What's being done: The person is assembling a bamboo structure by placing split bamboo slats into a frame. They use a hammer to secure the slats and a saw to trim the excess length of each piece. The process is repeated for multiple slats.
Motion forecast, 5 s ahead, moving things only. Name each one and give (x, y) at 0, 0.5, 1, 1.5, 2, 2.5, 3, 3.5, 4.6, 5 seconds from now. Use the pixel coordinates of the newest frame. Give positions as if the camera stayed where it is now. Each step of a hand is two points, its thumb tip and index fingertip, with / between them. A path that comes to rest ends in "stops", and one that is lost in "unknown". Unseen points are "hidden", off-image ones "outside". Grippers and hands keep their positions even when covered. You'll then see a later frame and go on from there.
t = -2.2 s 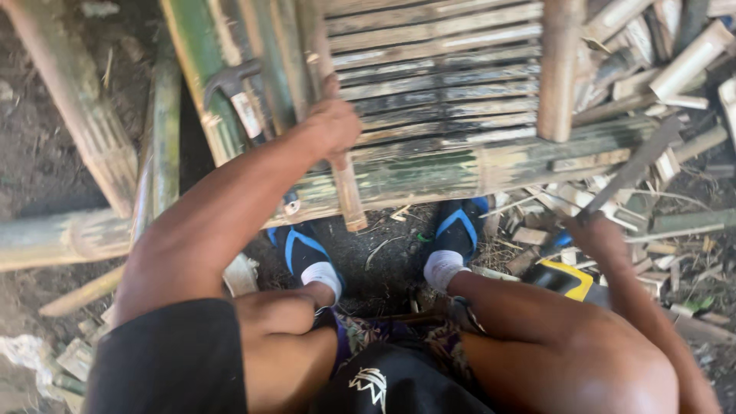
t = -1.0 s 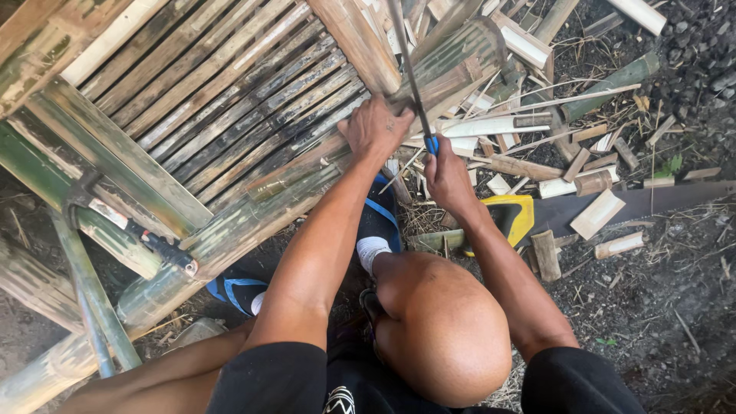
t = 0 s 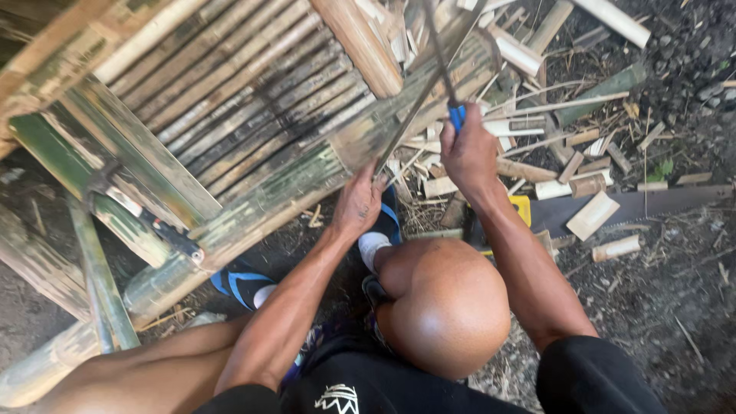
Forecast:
claw hammer: (140, 214) (140, 214) (140, 214) (140, 214) (140, 214) (140, 214) (160, 208) (194, 214) (252, 223) (257, 224)
blue-handled machete: (443, 63) (429, 71) (428, 79) (490, 123) stops
brown bamboo slat: (428, 90) (428, 100) (404, 106) (178, 132) (179, 134) (191, 136) (170, 153) (170, 153) (170, 153) (202, 133)
left hand: (380, 181)/(376, 165) (379, 183)/(378, 165) (375, 185)/(360, 167) (200, 148)/(154, 142) (210, 344)/(218, 344) (249, 338)/(249, 333) (200, 357)/(206, 352) (194, 359)/(196, 356) (224, 211)/(219, 203) (251, 191)/(254, 187)
right hand: (451, 128)/(463, 111) (440, 127)/(454, 119) (447, 136)/(459, 131) (414, 92)/(421, 85) (213, 166)/(216, 134) (224, 160)/(232, 140) (210, 225)/(216, 199) (253, 216)/(260, 205) (301, 228)/(304, 222) (304, 227)/(307, 220)

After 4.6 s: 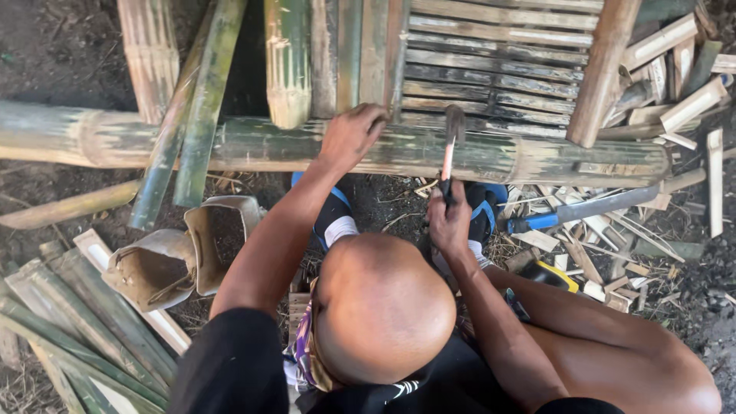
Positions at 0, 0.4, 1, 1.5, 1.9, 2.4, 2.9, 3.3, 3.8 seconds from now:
claw hammer: (449, 163) (442, 167) (435, 164) (422, 159) (430, 162) (437, 136) (441, 45) stops
brown bamboo slat: (396, 44) (404, 41) (402, 40) (400, 45) (397, 29) stops
left hand: (382, 124)/(382, 115) (397, 124)/(399, 122) (388, 114)/(408, 103) (382, 116)/(411, 90) (230, 220)/(227, 219) (237, 245)/(236, 242) (227, 250)/(224, 254) (226, 250)/(222, 249) outside
right hand: (436, 191)/(438, 186) (437, 191)/(439, 187) (428, 187)/(437, 186) (420, 184)/(429, 181) (423, 179)/(433, 176) (436, 147)/(425, 160) (441, 56)/(424, 75) stops

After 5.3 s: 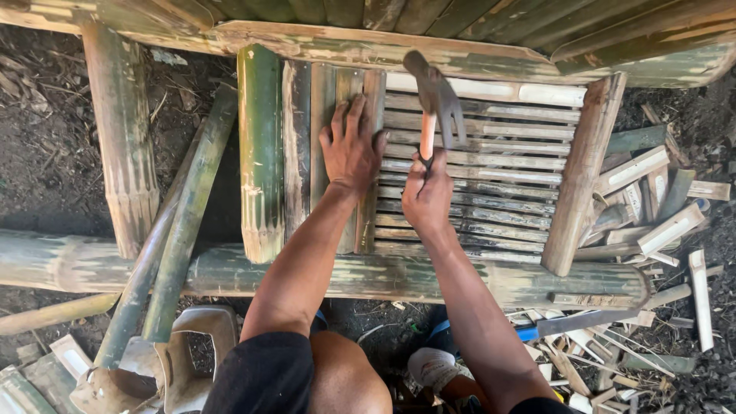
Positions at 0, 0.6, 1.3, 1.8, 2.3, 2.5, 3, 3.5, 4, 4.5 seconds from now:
claw hammer: (428, 140) (428, 128) (336, 216) (312, 237) stops
blue-handled machete: (569, 323) (569, 323) (569, 323) (569, 323) (569, 323) (569, 323) (569, 323) (569, 323) (569, 323) (547, 309)
brown bamboo slat: (370, 161) (368, 157) (367, 182) stops
green bamboo slat: (190, 213) (190, 213) (200, 200) (216, 210) (370, 192) (383, 198) (381, 206) (380, 208) (377, 203) (370, 179)
left hand: (384, 137)/(366, 103) (381, 135)/(362, 101) (213, 237)/(178, 209) (204, 276)/(214, 258) (357, 212)/(391, 216) (378, 209)/(403, 217) (383, 246)/(400, 230) (381, 257)/(394, 234) (381, 261)/(389, 234) (419, 257)/(415, 233)
right hand: (416, 160)/(419, 154) (419, 157)/(420, 153) (332, 238)/(345, 222) (384, 264)/(381, 253) (391, 325)/(389, 321) (375, 316)/(372, 313) (374, 302)/(370, 299) (487, 268)/(488, 263) (523, 332)/(530, 347) (487, 306)/(492, 308)

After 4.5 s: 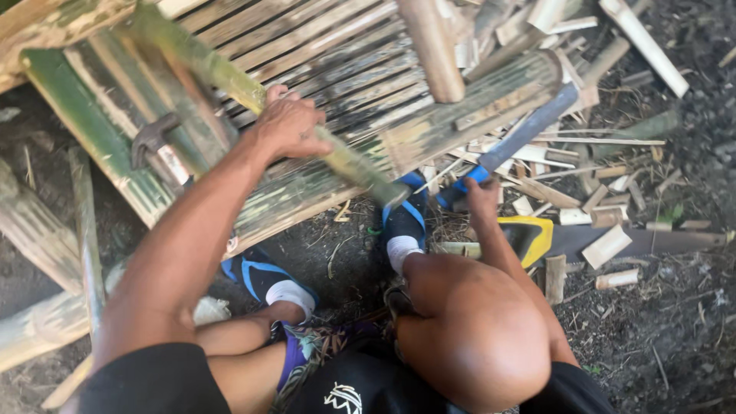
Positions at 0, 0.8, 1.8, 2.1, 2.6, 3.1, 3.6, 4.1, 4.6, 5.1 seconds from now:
blue-handled machete: (512, 144) (513, 90) (507, 81) (502, 85) (511, 89) (521, 88) (513, 97) (515, 140) stops
green bamboo slat: (265, 106) (438, 137) (494, 118) (487, 126) (494, 128) (492, 126) (447, 139) (250, 82) (260, 94) (266, 98)
left hand: (328, 152)/(320, 133) (480, 119)/(457, 109) (421, 195)/(415, 172) (423, 197)/(419, 182) (429, 200)/(424, 189) (434, 202)/(432, 199) (384, 178)/(379, 139) (209, 135)/(177, 76) (203, 329)/(204, 327) (238, 307)/(237, 304)
right hand: (467, 177)/(475, 177) (491, 165)/(510, 144) (497, 145)/(514, 130) (494, 153)/(511, 134) (504, 152)/(519, 143) (516, 142)/(531, 137) (497, 168)/(501, 161) (321, 119)/(310, 74) (291, 131)/(290, 95) (293, 132)/(295, 94)

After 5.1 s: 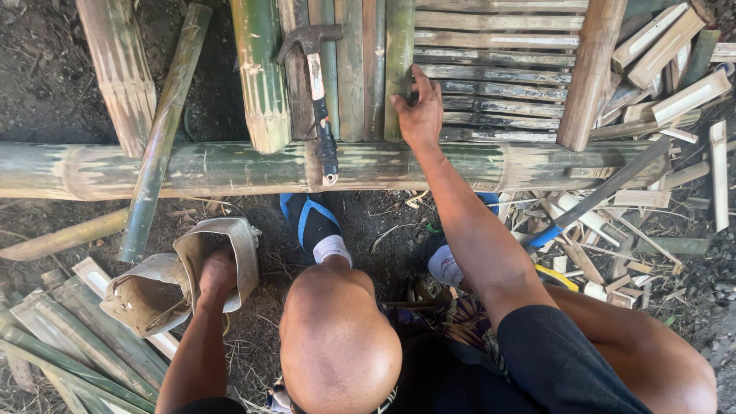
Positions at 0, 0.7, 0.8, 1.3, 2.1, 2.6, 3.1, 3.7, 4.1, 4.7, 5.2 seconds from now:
claw hammer: (317, 97) (317, 97) (317, 97) (317, 97) (317, 97) (317, 97) (317, 97) (454, 147) (459, 175) (455, 174) (436, 175)
green bamboo slat: (399, 58) (398, 62) (398, 62) (404, 26) (407, 50) (402, 50) (400, 52) (409, 67) (404, 62) (403, 60) (399, 57)
left hand: (239, 249)/(236, 246) (234, 268)/(233, 260) (231, 273)/(228, 266) (307, 166)/(306, 158) (389, 113)/(392, 107) (382, 118)/(387, 114) (387, 113)/(390, 112) (374, 126)/(371, 117) (406, 138)/(409, 134) (407, 134)/(406, 133) (383, 131)/(415, 97)
right hand: (394, 101)/(416, 66) (302, 147)/(329, 119) (314, 121)/(341, 95) (439, 82)/(448, 58) (406, 114)/(421, 80) (402, 121)/(420, 81) (392, 120)/(407, 88) (433, 184)/(445, 165) (447, 192)/(453, 177) (443, 195)/(447, 187) (425, 191)/(431, 190)

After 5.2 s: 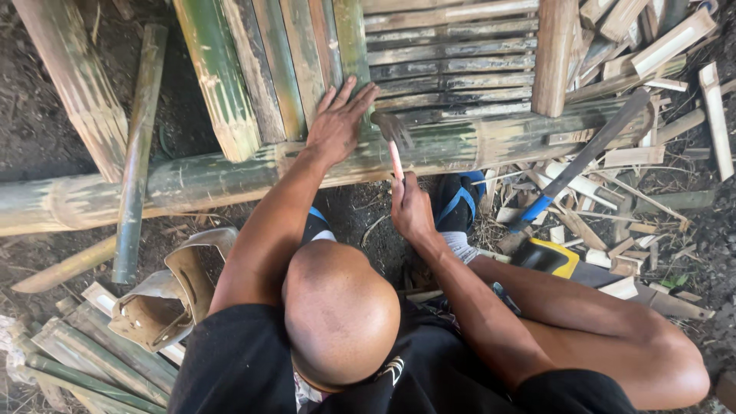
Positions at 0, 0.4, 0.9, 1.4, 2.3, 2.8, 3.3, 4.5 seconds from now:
claw hammer: (397, 163) (399, 161) (401, 163) (401, 166) (417, 55) (401, 27) outside outside
green bamboo slat: (352, 46) (352, 44) (355, 44) (355, 26) (355, 26) (359, 37) hidden (344, 3)
left hand: (347, 124)/(374, 85) (352, 117)/(373, 80) (348, 129)/(374, 81) (229, 192)/(224, 183) (219, 211)/(211, 198) outside unknown
right hand: (395, 180)/(402, 179) (395, 184)/(404, 171) (395, 180)/(403, 176) (395, 180)/(402, 185) (421, 58)/(401, 66) (402, 28)/(391, 34) outside outside

